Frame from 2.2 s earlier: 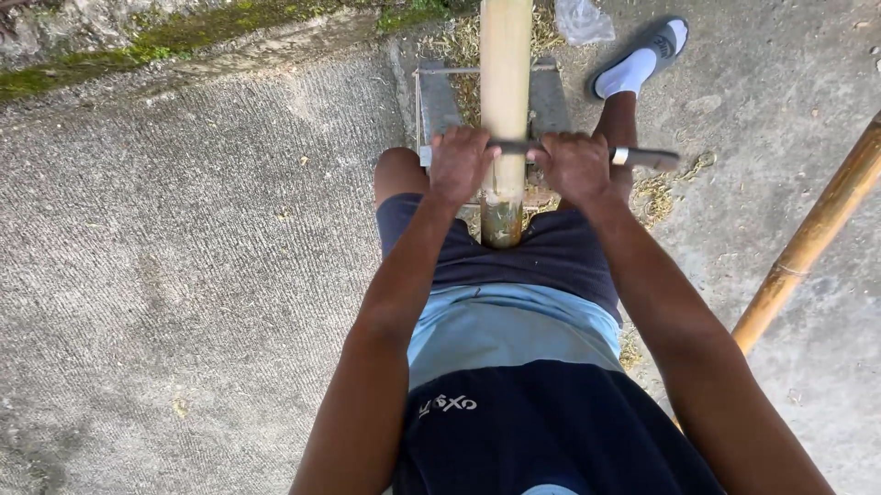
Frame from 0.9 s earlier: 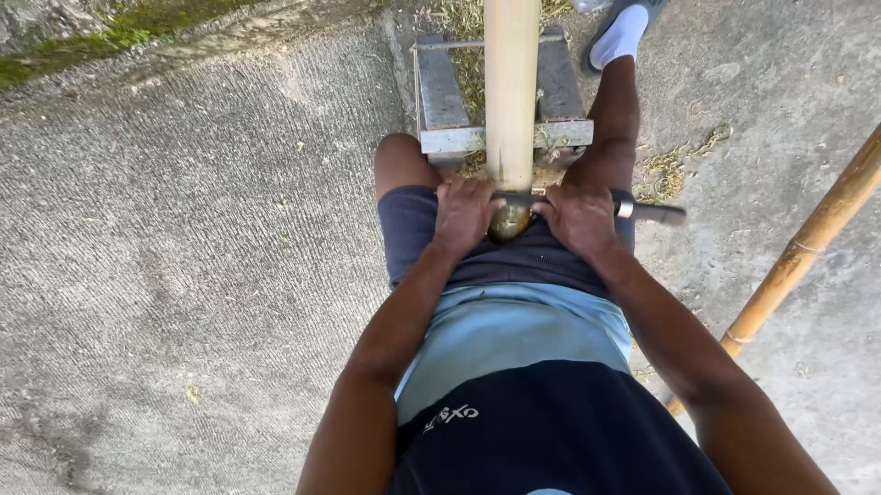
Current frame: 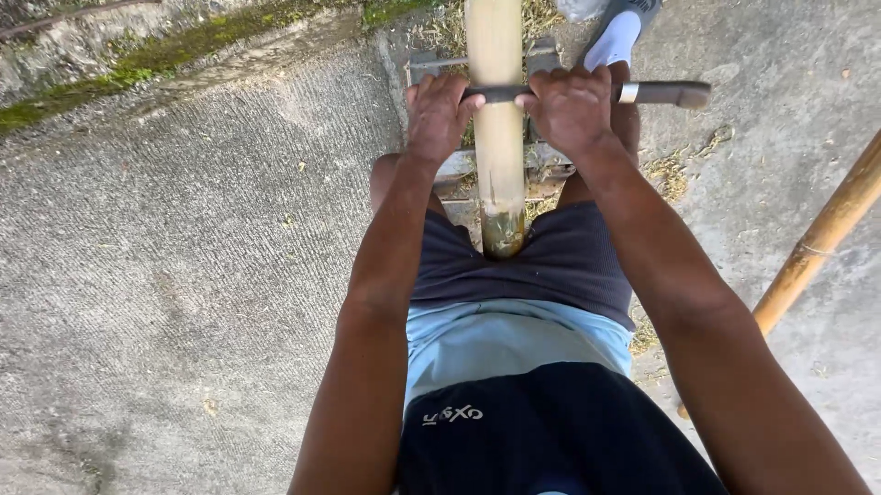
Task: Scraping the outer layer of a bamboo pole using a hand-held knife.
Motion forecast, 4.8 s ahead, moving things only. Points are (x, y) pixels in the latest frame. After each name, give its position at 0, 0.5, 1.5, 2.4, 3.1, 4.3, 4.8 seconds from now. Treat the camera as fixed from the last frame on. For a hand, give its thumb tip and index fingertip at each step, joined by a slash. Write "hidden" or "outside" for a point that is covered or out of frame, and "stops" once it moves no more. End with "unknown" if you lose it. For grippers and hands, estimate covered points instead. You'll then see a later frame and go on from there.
long knife with dark handle: (555, 94) (549, 209) (547, 59) (552, 192) (552, 200) (538, 166) (542, 180)
left hand: (485, 100)/(469, 93) (494, 212)/(480, 203) (493, 67)/(474, 57) (504, 195)/(488, 188) (494, 197)/(483, 187) (486, 162)/(473, 157) (499, 175)/(486, 168)
right hand: (519, 101)/(543, 96) (522, 212)/(547, 212) (520, 70)/(546, 67) (530, 194)/(548, 195) (523, 201)/(544, 199) (517, 168)/(531, 163) (527, 182)/(547, 185)

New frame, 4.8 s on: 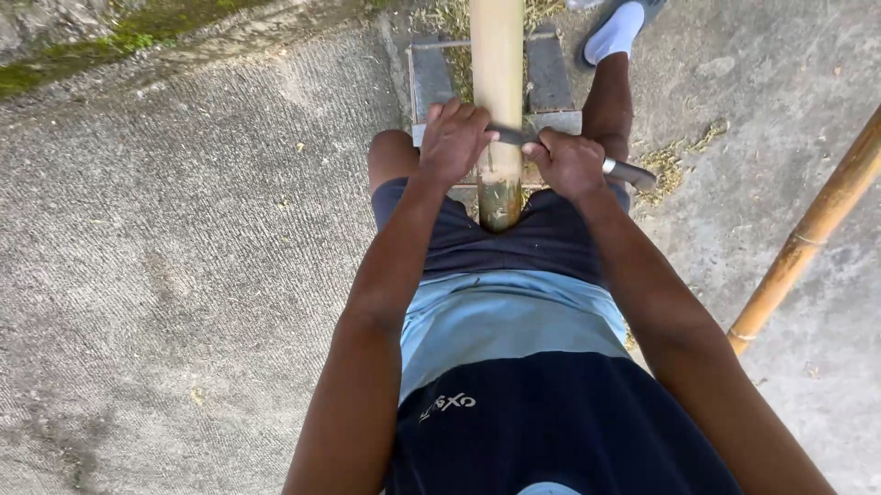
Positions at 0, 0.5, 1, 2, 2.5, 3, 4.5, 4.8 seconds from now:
long knife with dark handle: (540, 143) (542, 142) (533, 134) (539, 152) (543, 183) (535, 163) outside (552, 4)
left hand: (497, 138)/(484, 131) (500, 139)/(485, 136) (481, 120)/(466, 111) (489, 136)/(470, 131) (490, 166)/(476, 160) (483, 144)/(473, 130) outside (474, 3)/outside
right hand: (524, 146)/(544, 150) (527, 145)/(548, 150) (509, 132)/(527, 134) (516, 153)/(534, 157) (517, 175)/(531, 175) (512, 156)/(529, 156) outside (513, 7)/(530, 3)

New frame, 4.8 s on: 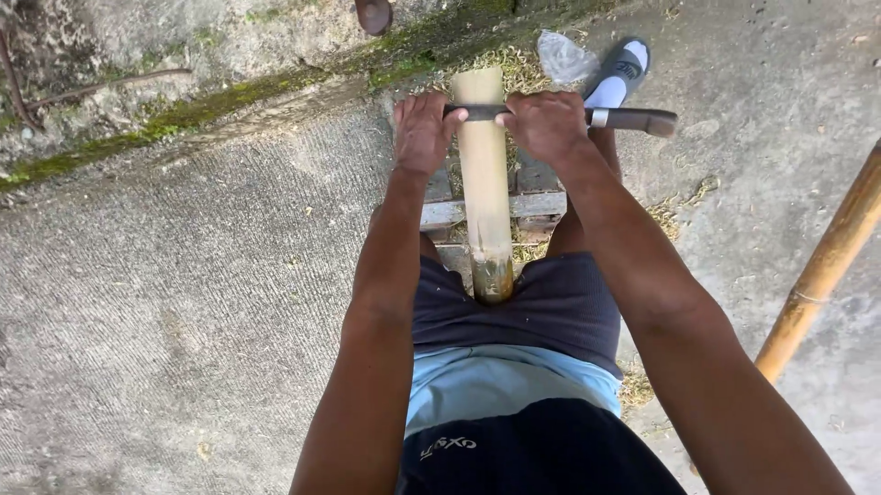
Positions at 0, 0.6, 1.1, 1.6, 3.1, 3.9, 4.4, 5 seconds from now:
long knife with dark handle: (534, 114) (533, 250) (532, 146) (525, 122) (524, 124) (534, 226) (524, 82) (529, 174)
left hand: (464, 113)/(444, 109) (479, 250)/(461, 234) (486, 145)/(466, 136) (484, 119)/(462, 106) (492, 129)/(469, 118) (495, 232)/(478, 224) (479, 81)/(459, 75) (486, 176)/(466, 169)
right hand: (498, 119)/(514, 114) (506, 254)/(524, 252) (512, 148)/(536, 154) (509, 127)/(528, 130) (513, 129)/(535, 130) (524, 235)/(539, 233) (506, 84)/(529, 94) (511, 178)/(533, 172)

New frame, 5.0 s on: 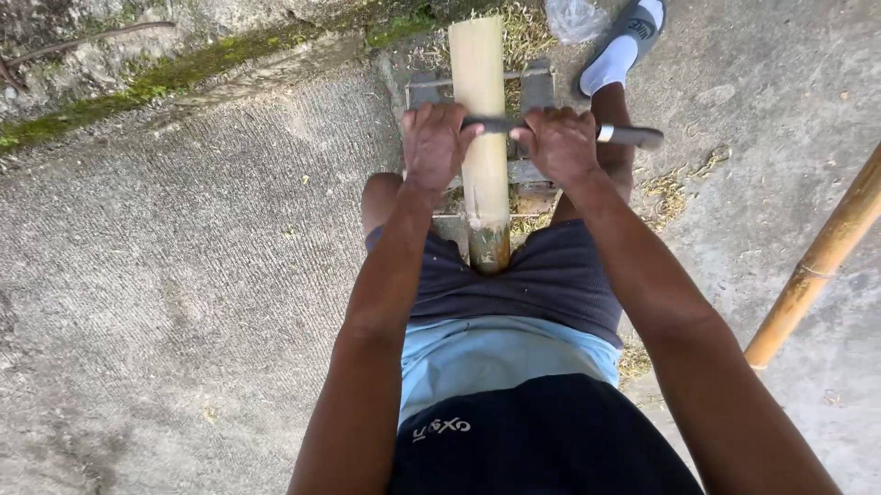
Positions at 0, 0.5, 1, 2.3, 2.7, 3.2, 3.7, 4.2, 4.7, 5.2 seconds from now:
long knife with dark handle: (530, 128) (539, 241) (571, 191) (496, 76) (491, 65) (492, 48) (508, 104) (497, 156) (509, 178) (513, 186)
partly scraped pale bamboo pole: (483, 154) (483, 154) (483, 154) (499, 176) (491, 175) (484, 173) (490, 175) (484, 179) stops
left hand: (483, 129)/(463, 122) (491, 238)/(476, 224) (483, 233)/(456, 210) (515, 350)/(494, 342) (507, 349)/(483, 342) (500, 338)/(472, 313) (484, 288)/(446, 251) (452, 149)/(447, 147) (464, 182)/(444, 172) (468, 184)/(447, 169)
right hand: (511, 132)/(534, 127) (520, 241)/(539, 239) (554, 188)/(573, 193) (463, 100)/(504, 71) (458, 91)/(492, 62) (453, 67)/(480, 43) (490, 107)/(506, 101) (487, 166)/(508, 162) (500, 183)/(530, 189) (507, 188)/(535, 198)

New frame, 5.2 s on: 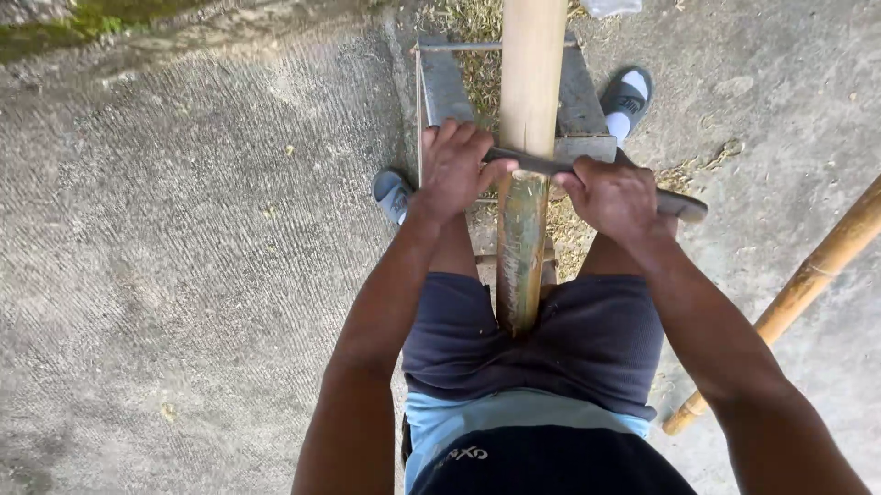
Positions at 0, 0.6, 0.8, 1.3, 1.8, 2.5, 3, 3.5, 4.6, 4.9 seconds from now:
long knife with dark handle: (564, 170) (566, 141) (560, 119) (568, 97) (563, 106) (571, 168) (563, 195) (570, 173) (565, 129) (564, 160)
left hand: (516, 166)/(486, 148) (520, 133)/(491, 122) (522, 113)/(483, 98) (523, 91)/(482, 69) (515, 97)/(477, 77) (522, 163)/(492, 142) (523, 190)/(499, 166) (531, 164)/(501, 146) (534, 120)/(514, 98) (533, 132)/(511, 113)
right hand: (557, 172)/(583, 186) (561, 142)/(589, 157) (560, 125)/(587, 139) (560, 102)/(589, 112) (560, 108)/(582, 119) (565, 172)/(591, 171) (562, 199)/(584, 207) (570, 172)/(593, 183) (566, 142)/(582, 158) (573, 159)/(584, 173)

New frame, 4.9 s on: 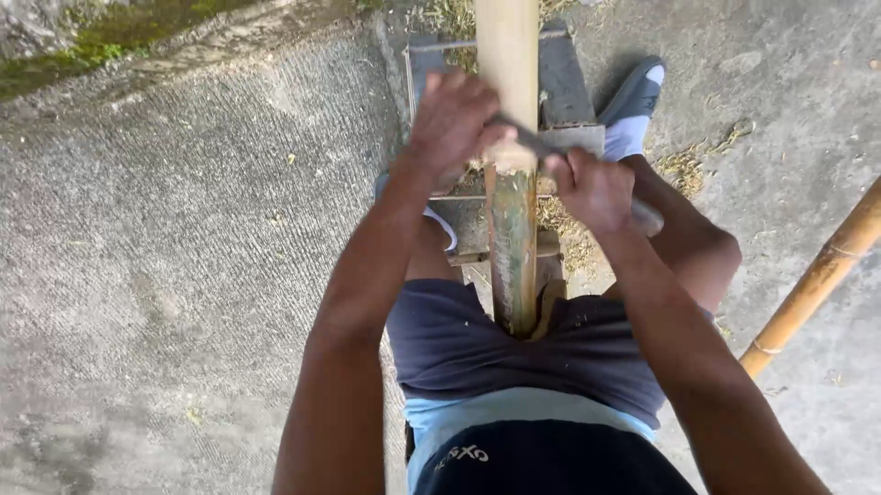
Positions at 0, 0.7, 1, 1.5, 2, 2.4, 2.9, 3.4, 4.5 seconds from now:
long knife with dark handle: (548, 151) (545, 183) (536, 119) (538, 121) (537, 131) (535, 123) (542, 150) (548, 204) (545, 200)
left hand: (512, 125)/(490, 107) (506, 175)/(485, 156) (499, 113)/(468, 94) (499, 120)/(466, 109) (497, 122)/(468, 108) (496, 113)/(464, 89) (497, 140)/(482, 114) (511, 202)/(488, 184) (502, 195)/(484, 171)
right hand: (558, 149)/(571, 162) (550, 190)/(572, 203) (535, 128)/(563, 139) (536, 132)/(563, 141) (539, 133)/(564, 143) (538, 130)/(564, 143) (546, 158)/(565, 166) (547, 208)/(573, 220) (545, 201)/(565, 209)

